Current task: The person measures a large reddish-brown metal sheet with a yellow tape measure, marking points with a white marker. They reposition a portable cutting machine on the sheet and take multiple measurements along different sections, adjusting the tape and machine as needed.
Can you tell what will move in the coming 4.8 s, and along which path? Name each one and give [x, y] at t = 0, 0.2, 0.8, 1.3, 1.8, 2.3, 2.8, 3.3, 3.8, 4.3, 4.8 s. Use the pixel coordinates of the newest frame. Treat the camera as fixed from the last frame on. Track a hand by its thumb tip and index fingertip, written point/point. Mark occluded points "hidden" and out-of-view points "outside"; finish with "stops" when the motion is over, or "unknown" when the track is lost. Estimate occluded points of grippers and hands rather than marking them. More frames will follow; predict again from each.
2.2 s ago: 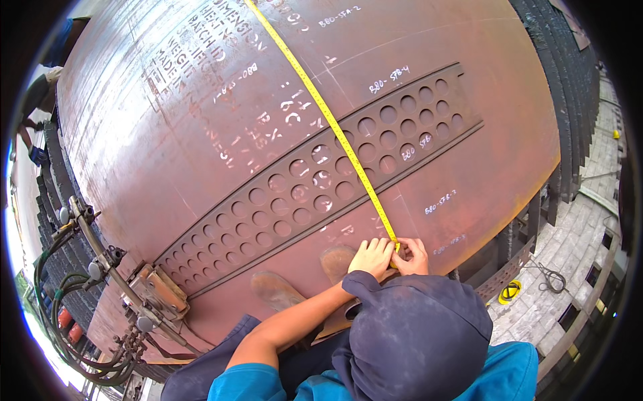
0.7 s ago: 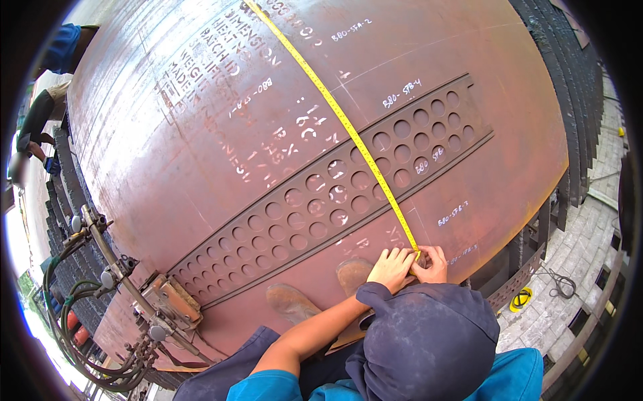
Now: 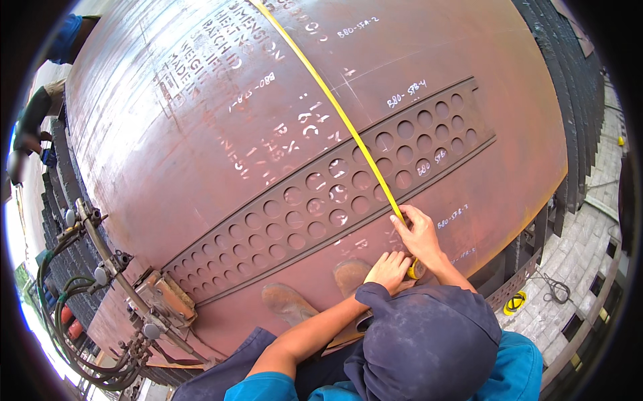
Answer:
yellow tape measure: [415, 269] [414, 266] [376, 206] [377, 203] [379, 198] [404, 262] [408, 268] stops
left hand: [411, 281]/[408, 259] [413, 278]/[408, 256] [394, 212]/[370, 189] [396, 209]/[370, 185] [397, 206]/[372, 181] [408, 274]/[402, 251] [409, 278]/[407, 256] stops
right hand: [395, 218]/[398, 211] [393, 214]/[394, 213] [348, 129]/[342, 135] [344, 130]/[340, 136] [348, 133]/[347, 138] [399, 229]/[401, 223] [404, 237]/[406, 232] [434, 195]/[440, 174] [448, 178]/[443, 165] stops

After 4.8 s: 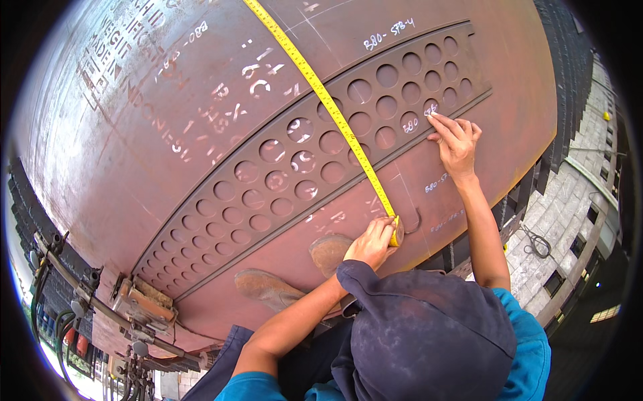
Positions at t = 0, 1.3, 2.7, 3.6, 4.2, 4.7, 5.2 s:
right hand: [437, 133]/[431, 118] [440, 134]/[432, 119] [439, 133]/[432, 120] [433, 134]/[431, 118] [372, 175]/[379, 168] [369, 174]/[375, 170] [351, 158]/[348, 146]

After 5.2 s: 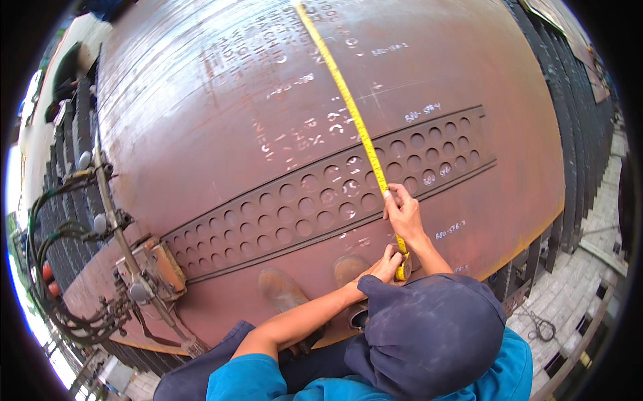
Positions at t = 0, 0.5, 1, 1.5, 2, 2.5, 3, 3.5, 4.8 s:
yellow tape measure: [403, 268] [310, 207] outside outside [125, 358] [130, 288] [139, 319] [174, 380] [187, 394]
portable gas cutting machine: [151, 273] [151, 273] [153, 262] [154, 260] [178, 253] [192, 253] [181, 257] [156, 261] [135, 278]
left hand: [402, 280]/[401, 258] [325, 194]/[318, 180] [121, 396]/[114, 378] outside [108, 349]/[109, 344] [117, 280]/[120, 278] [125, 313]/[129, 312] [159, 375]/[163, 375] [174, 385]/[178, 382]
right hand: [386, 196]/[386, 190] [320, 164]/[321, 162] [171, 229]/[180, 225] [170, 250]/[170, 250] [211, 229]/[210, 229] [274, 204]/[271, 203] [242, 218]/[242, 217] [177, 249]/[180, 249] [147, 273]/[153, 269]

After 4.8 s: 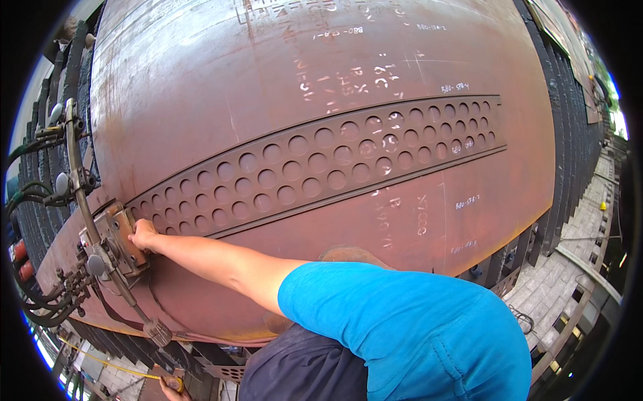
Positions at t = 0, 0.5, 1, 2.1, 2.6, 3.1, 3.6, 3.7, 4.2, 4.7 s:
yellow tape measure: [174, 384] [168, 370] [161, 358] [148, 305] [145, 312] [166, 328] [164, 324] [164, 324] [162, 320] [159, 322]
portable gas cutting machine: [113, 246] [116, 235] [122, 231] [173, 207] [193, 200] [196, 199] [197, 193] [198, 195] [195, 196] [190, 216]
left hand: [159, 374]/[163, 371] [156, 365]/[159, 363] [147, 352]/[150, 350] [142, 297]/[144, 297] [141, 304]/[141, 303] [166, 321]/[164, 318] [164, 318]/[160, 312] [164, 318]/[160, 311] [163, 315]/[159, 309] [157, 315]/[155, 310]
right hand: [128, 237]/[135, 232] [134, 229]/[140, 230] [149, 214]/[158, 217] [280, 148]/[282, 149] [316, 140]/[320, 138] [319, 136]/[323, 134] [320, 134]/[323, 133] [320, 134]/[324, 133] [321, 133]/[322, 135] [319, 141]/[324, 143]

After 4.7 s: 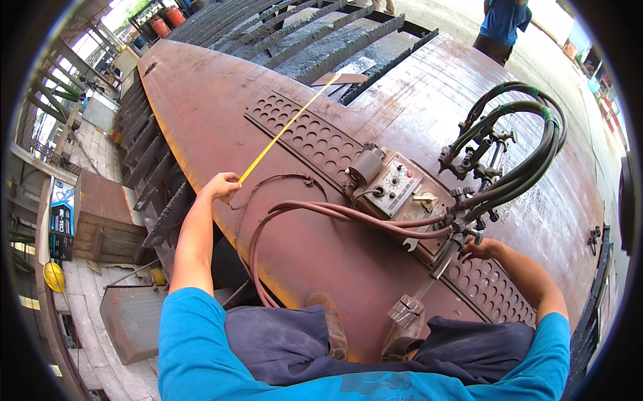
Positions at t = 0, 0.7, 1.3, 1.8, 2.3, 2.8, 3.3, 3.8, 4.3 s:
yellow tape measure: [230, 190] [231, 193] [228, 194] [226, 192] [239, 181] [324, 162] [332, 156] [284, 172] [280, 212]
portable gas cutting machine: [405, 198] [405, 197] [401, 199] [412, 203] [414, 206] [418, 204] [442, 228] [467, 249] [466, 254]
left hand: [240, 188]/[240, 184] [241, 191]/[240, 188] [238, 190]/[236, 187] [230, 188]/[229, 187] [249, 172]/[250, 171] [336, 154]/[338, 154] [342, 150]/[344, 150] [290, 161]/[293, 160] [285, 196]/[287, 193]
right hand: [462, 250]/[463, 252] [461, 250]/[460, 251] [456, 250]/[455, 251] [450, 238]/[445, 242] [445, 245]/[440, 248] [454, 245]/[448, 252] [484, 277]/[481, 278] [493, 335]/[491, 347] [432, 217]/[434, 216]

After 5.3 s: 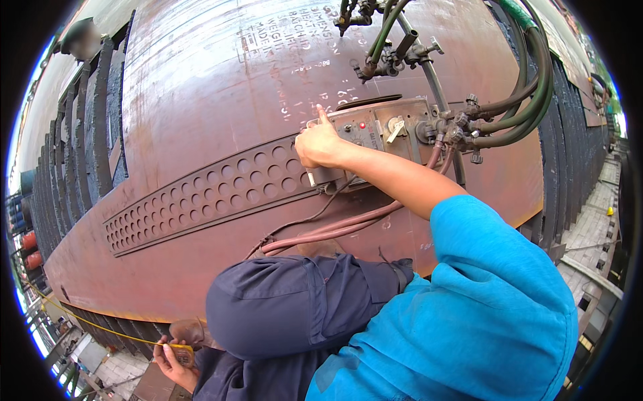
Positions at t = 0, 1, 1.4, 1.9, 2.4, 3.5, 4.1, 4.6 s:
yellow tape measure: [181, 355] [161, 262] [171, 239] [176, 280] [186, 301] [174, 298] [160, 262] [185, 241]
portable gas cutting machine: [374, 140] [362, 135] [364, 135] [354, 147] stops
left hand: [162, 345]/[160, 338] [162, 254]/[163, 253] [171, 229]/[172, 229] [174, 272]/[177, 268] [185, 297]/[186, 291] [171, 296]/[176, 291] [160, 260]/[162, 257] [199, 299]/[197, 292]
right hand: [311, 154]/[311, 147] [326, 156]/[319, 146] [337, 152]/[331, 140] [321, 210]/[322, 195] [300, 203]/[295, 193] [291, 225]/[287, 217] [287, 228]/[282, 220] [279, 226]/[274, 218]

